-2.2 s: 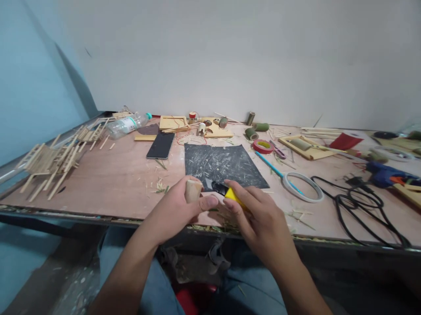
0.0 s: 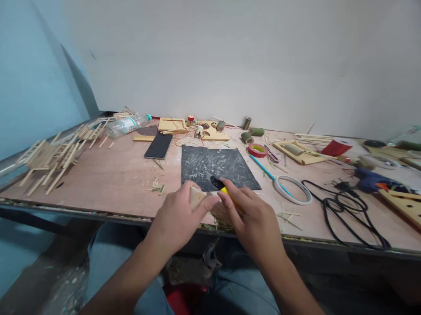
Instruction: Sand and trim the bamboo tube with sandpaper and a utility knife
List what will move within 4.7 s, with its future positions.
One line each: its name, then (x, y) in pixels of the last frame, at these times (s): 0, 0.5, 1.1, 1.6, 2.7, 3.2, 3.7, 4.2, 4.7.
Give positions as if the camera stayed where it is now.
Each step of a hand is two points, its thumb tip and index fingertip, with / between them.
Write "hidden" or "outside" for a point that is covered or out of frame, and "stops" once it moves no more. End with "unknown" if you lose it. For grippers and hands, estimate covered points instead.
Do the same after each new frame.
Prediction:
short pale bamboo tube: (197, 198) (191, 193) (189, 192) (189, 195) (190, 195) (189, 197) stops
yellow and black utility knife: (225, 190) (215, 205) (225, 193) (215, 205) (227, 199) (220, 210) (219, 215) (219, 212) (221, 210)
left hand: (213, 192)/(198, 195) (215, 202)/(199, 194) (209, 192)/(195, 193) (211, 201)/(197, 198) (206, 199)/(203, 193) (216, 216)/(200, 196) (221, 228)/(202, 203) (216, 217)/(199, 204) (213, 216)/(197, 203)
right hand: (221, 198)/(218, 181) (216, 212)/(206, 193) (223, 198)/(218, 181) (217, 212)/(208, 191) (223, 205)/(220, 190) (216, 214)/(211, 193) (216, 221)/(209, 197) (216, 215)/(213, 193) (217, 214)/(214, 192)

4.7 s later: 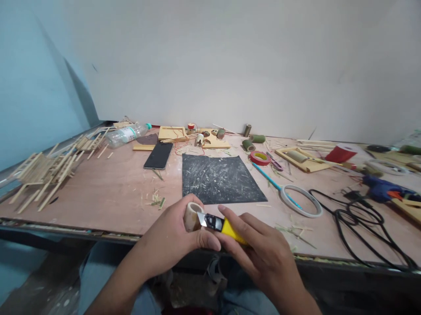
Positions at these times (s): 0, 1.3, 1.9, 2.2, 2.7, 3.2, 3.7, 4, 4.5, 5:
yellow and black utility knife: (228, 228) (224, 232) (232, 217) (225, 231) (229, 222) (226, 228) (236, 205) (228, 223) (229, 228) (236, 214)
left hand: (219, 236)/(201, 220) (225, 240)/(203, 219) (220, 230)/(202, 220) (220, 234)/(203, 213) (223, 231)/(206, 211) (221, 227)/(204, 217) (219, 211)/(204, 218) (221, 228)/(205, 213) (224, 228)/(206, 214) (221, 224)/(204, 214)
right hand: (223, 233)/(218, 207) (220, 240)/(215, 213) (227, 221)/(225, 199) (220, 238)/(214, 212) (224, 226)/(221, 204) (222, 233)/(219, 225) (233, 210)/(233, 204) (226, 229)/(222, 218) (224, 232)/(222, 215) (231, 218)/(230, 209)

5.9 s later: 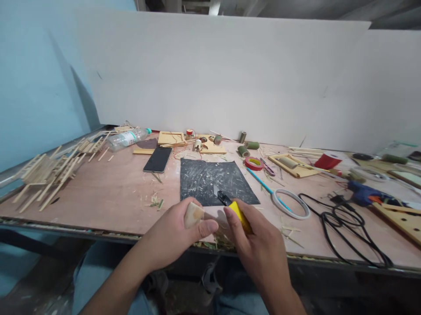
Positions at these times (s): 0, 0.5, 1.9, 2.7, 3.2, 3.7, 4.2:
short pale bamboo tube: (193, 214) (189, 207) (187, 221) (184, 210) (183, 209) (195, 204) (196, 208)
yellow and black utility knife: (234, 209) (233, 212) (235, 209) (234, 210) (237, 208) (223, 212) (224, 219)
left hand: (218, 220)/(202, 222) (204, 206)/(198, 220) (204, 223)/(199, 220) (197, 209)/(193, 207) (199, 209)/(193, 206) (209, 212)/(206, 197) (220, 214)/(205, 206)
right hand: (227, 210)/(228, 203) (229, 212)/(225, 214) (229, 215)/(227, 207) (232, 213)/(229, 206) (234, 210)/(234, 213) (221, 219)/(220, 215) (221, 226)/(220, 224)

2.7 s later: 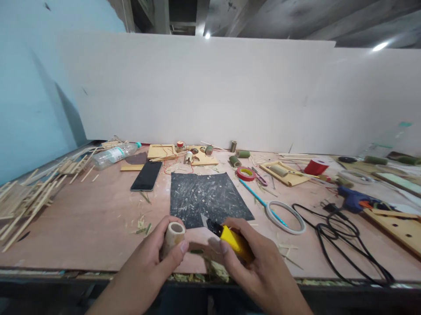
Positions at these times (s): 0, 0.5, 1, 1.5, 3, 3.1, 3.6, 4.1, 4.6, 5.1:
short pale bamboo tube: (172, 239) (171, 238) (185, 231) (187, 235) (187, 240) (190, 242) (184, 238) (190, 241) (190, 242) (180, 232)
yellow and black utility knife: (227, 235) (229, 233) (216, 238) (217, 246) (222, 247) (228, 232) (228, 240) (230, 245) (223, 241) (221, 234)
left hand: (186, 237)/(184, 233) (189, 238)/(183, 232) (200, 240)/(197, 221) (212, 242)/(197, 230) (214, 240)/(197, 238) (213, 238)/(197, 238) (201, 242)/(199, 234) (208, 260)/(209, 238) (203, 260)/(207, 244) (197, 238)/(194, 228)
right hand: (224, 240)/(221, 231) (226, 236)/(227, 239) (214, 247)/(212, 241) (214, 256)/(213, 251) (220, 250)/(215, 228) (225, 241)/(221, 222) (225, 246)/(219, 227) (216, 251)/(212, 245) (213, 246)/(222, 258) (213, 243)/(218, 248)

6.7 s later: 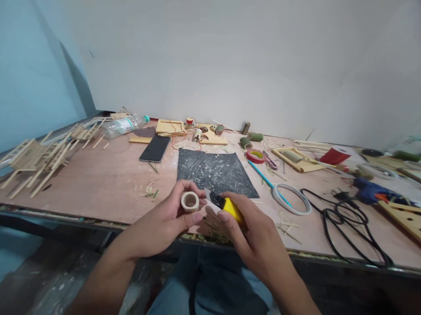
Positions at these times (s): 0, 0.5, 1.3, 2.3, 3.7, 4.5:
yellow and black utility knife: (228, 207) (223, 211) (228, 205) (236, 204) (237, 205) (222, 220)
left hand: (204, 207)/(201, 197) (210, 216)/(207, 198) (215, 207)/(201, 208) (202, 218)/(208, 207) (207, 216)/(204, 210) (216, 227)/(203, 207)
right hand: (222, 211)/(219, 199) (217, 215)/(217, 215) (221, 207)/(221, 195) (230, 207)/(227, 195) (228, 207)/(227, 197) (214, 224)/(212, 205)

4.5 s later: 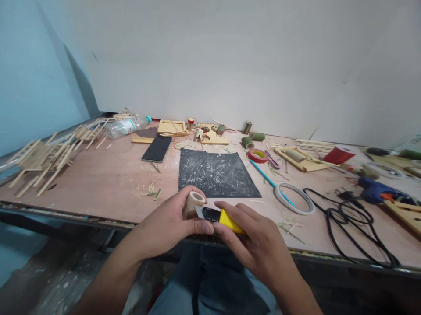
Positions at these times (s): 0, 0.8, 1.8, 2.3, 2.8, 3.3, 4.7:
yellow and black utility knife: (224, 219) (224, 216) (224, 217) (232, 207) (229, 212) (225, 219) (222, 221)
left hand: (218, 226)/(205, 206) (221, 214)/(200, 212) (224, 219)/(202, 211) (220, 208)/(201, 215) (221, 208)/(200, 215) (218, 218)/(201, 212) (221, 227)/(202, 211)
right hand: (216, 223)/(214, 204) (217, 222)/(215, 203) (219, 222)/(220, 203) (224, 210)/(224, 196) (222, 215)/(223, 199) (220, 225)/(215, 207) (215, 225)/(213, 207)

